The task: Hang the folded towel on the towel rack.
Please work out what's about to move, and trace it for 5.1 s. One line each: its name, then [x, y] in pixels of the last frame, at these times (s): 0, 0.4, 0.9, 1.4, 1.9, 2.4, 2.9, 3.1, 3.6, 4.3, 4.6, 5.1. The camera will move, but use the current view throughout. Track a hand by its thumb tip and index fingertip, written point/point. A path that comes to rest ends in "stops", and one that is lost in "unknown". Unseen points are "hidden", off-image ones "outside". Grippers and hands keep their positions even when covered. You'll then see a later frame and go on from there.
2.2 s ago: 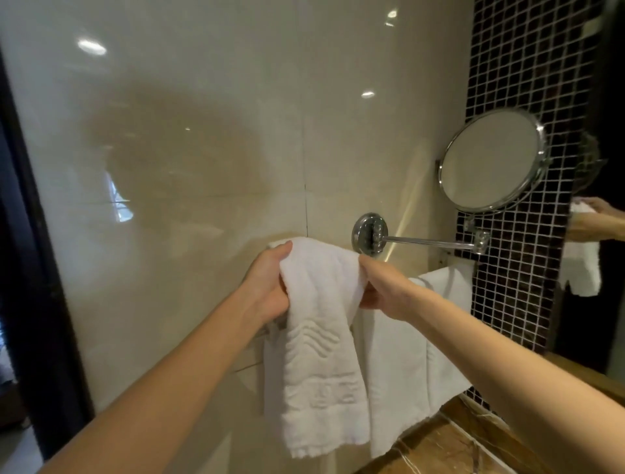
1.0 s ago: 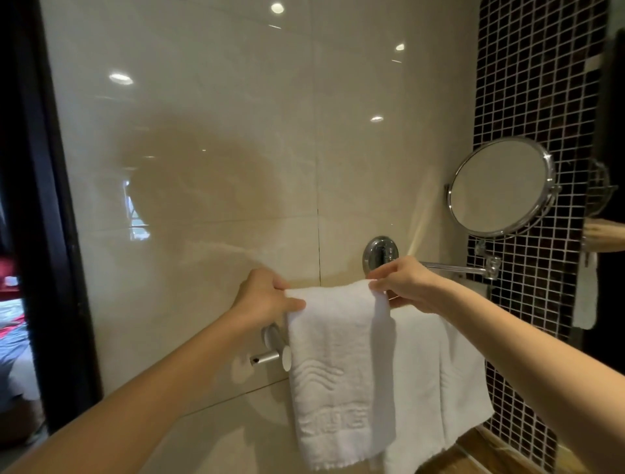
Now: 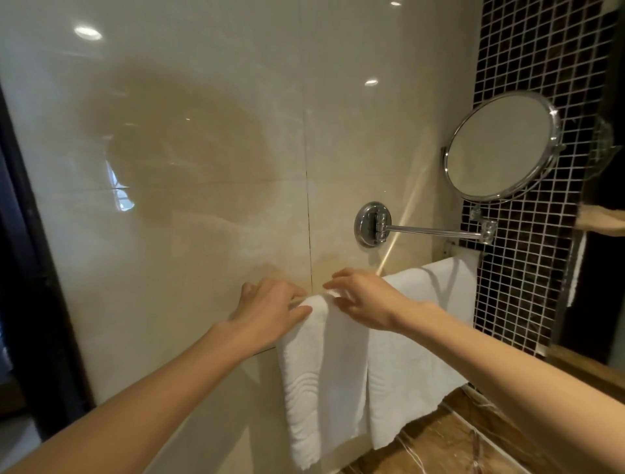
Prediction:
white embossed hand towel: [325, 376] [326, 380] [325, 384] [323, 376] [319, 369] [315, 360] [318, 362] [323, 362] [324, 367] stops
left hand: [309, 299]/[305, 291] [312, 299]/[306, 298] [306, 346]/[308, 340] [302, 454]/[291, 438] [317, 448]/[308, 446] [312, 452]/[306, 457] [307, 473]/[298, 468] outside/[287, 450] outside/[298, 466] outside/[307, 466] outside outside
right hand: [337, 297]/[326, 286] [333, 302]/[324, 298] [316, 310]/[303, 298] [308, 304]/[301, 298] [307, 314]/[303, 293] [309, 311]/[306, 296] [312, 303]/[304, 295] [311, 296]/[304, 294] [312, 300]/[303, 292] [317, 305]/[307, 294] stops

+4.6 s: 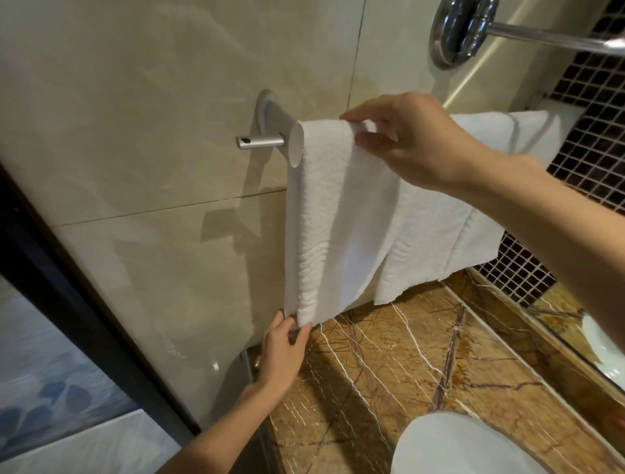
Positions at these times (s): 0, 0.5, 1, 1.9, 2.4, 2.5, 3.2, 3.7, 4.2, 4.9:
left hand: [309, 324]/[310, 327] [298, 332]/[300, 335] [302, 327]/[301, 325] [303, 324]/[296, 317] [303, 329]/[298, 323] [302, 329]/[298, 324] [300, 334]/[297, 329] [304, 339]/[302, 331] [312, 335]/[291, 309] [324, 350]/[305, 330]
right hand: [359, 132]/[344, 115] [359, 137]/[342, 117] [360, 139]/[344, 116] [391, 202]/[392, 159] [363, 302]/[363, 270] [364, 303]/[360, 270] [373, 291]/[370, 287] [360, 274]/[358, 246] [373, 305]/[379, 283] [374, 316]/[371, 318]

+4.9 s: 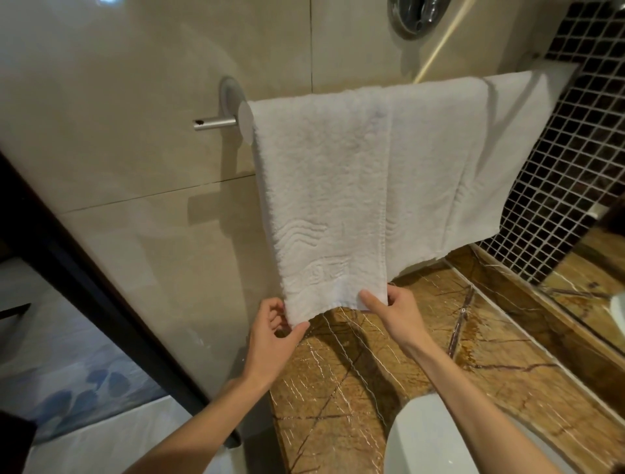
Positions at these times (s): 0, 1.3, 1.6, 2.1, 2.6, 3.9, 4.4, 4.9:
left hand: [309, 325]/[290, 306] [295, 328]/[289, 316] [307, 326]/[294, 303] [289, 312]/[292, 309] [294, 319]/[296, 316] [314, 303]/[310, 296] [300, 312]/[300, 301] [310, 301]/[307, 296]
right hand: [358, 292]/[356, 294] [368, 295]/[374, 285] [366, 297]/[368, 285] [366, 295]/[367, 284] [346, 305]/[343, 295] [363, 286]/[362, 275] [375, 285]/[379, 273] [367, 277]/[355, 281]

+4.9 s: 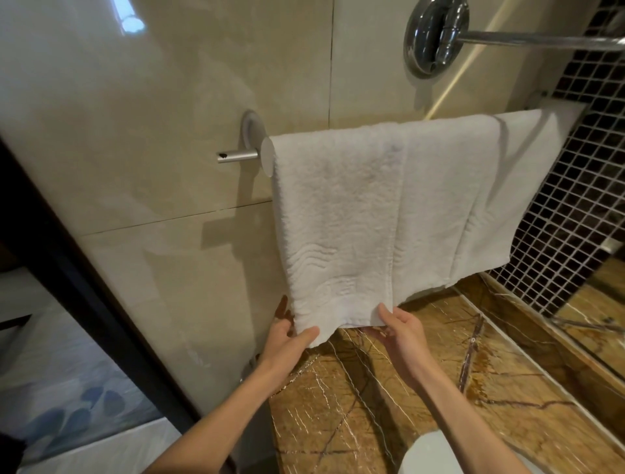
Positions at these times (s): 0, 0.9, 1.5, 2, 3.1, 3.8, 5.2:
white embossed hand towel: [338, 235] [339, 237] [345, 239] [353, 225] [365, 235] [360, 232] [339, 230]
left hand: [319, 329]/[316, 323] [322, 329]/[313, 305] [301, 209]/[307, 201] [296, 134]/[317, 140] [302, 157]/[282, 140] [293, 136]/[297, 143] [294, 160]/[272, 108]
right hand: [378, 306]/[365, 309] [384, 284]/[373, 279] [395, 155]/[390, 176] [415, 95]/[397, 112] [405, 127]/[410, 150] [405, 123]/[400, 137] [353, 140]/[350, 140]

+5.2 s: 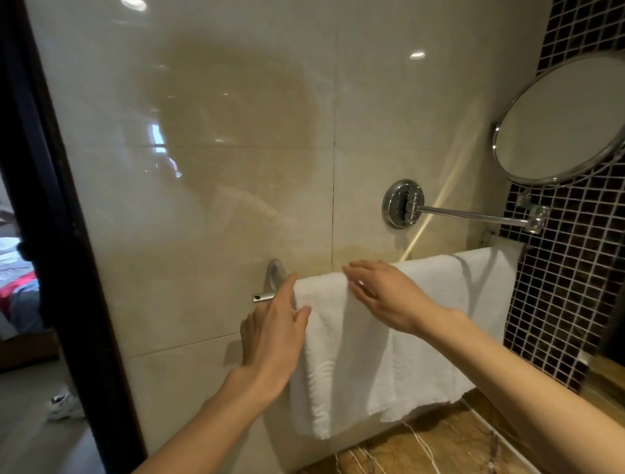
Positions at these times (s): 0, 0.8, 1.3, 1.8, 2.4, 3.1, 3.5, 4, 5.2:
white embossed hand towel: [344, 354] [345, 349] [342, 345] [337, 348] [340, 339] [337, 337] [340, 338] [344, 353] [339, 351]
left hand: [308, 299]/[293, 262] [312, 367]/[293, 345] [323, 415]/[313, 406] [298, 419]/[301, 425] [318, 451]/[315, 438] [309, 446]/[309, 441] [314, 442]/[308, 429] [253, 374]/[251, 350] [352, 279]/[347, 268]
right hand: [351, 282]/[348, 279] [329, 283]/[326, 276] [330, 278]/[326, 276] [320, 273]/[318, 274] [320, 273]/[320, 281] [325, 281]/[322, 274] [326, 282]/[320, 272] [328, 285]/[321, 271] [380, 288]/[377, 275]

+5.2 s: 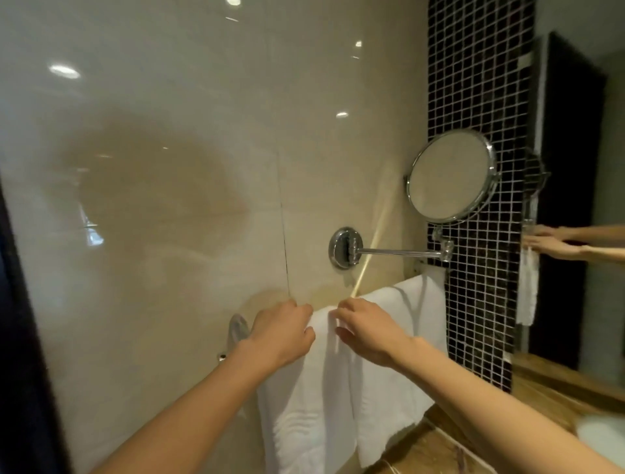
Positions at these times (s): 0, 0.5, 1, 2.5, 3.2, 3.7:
left hand: [311, 323]/[306, 313] [327, 319]/[319, 309] [364, 322]/[352, 305] [374, 306]/[371, 296] [341, 315]/[324, 312] [336, 315]/[324, 314]
right hand: [337, 327]/[333, 315] [342, 323]/[337, 308] [375, 317]/[364, 296] [411, 303]/[402, 281] [371, 320]/[351, 299] [365, 329]/[350, 310]

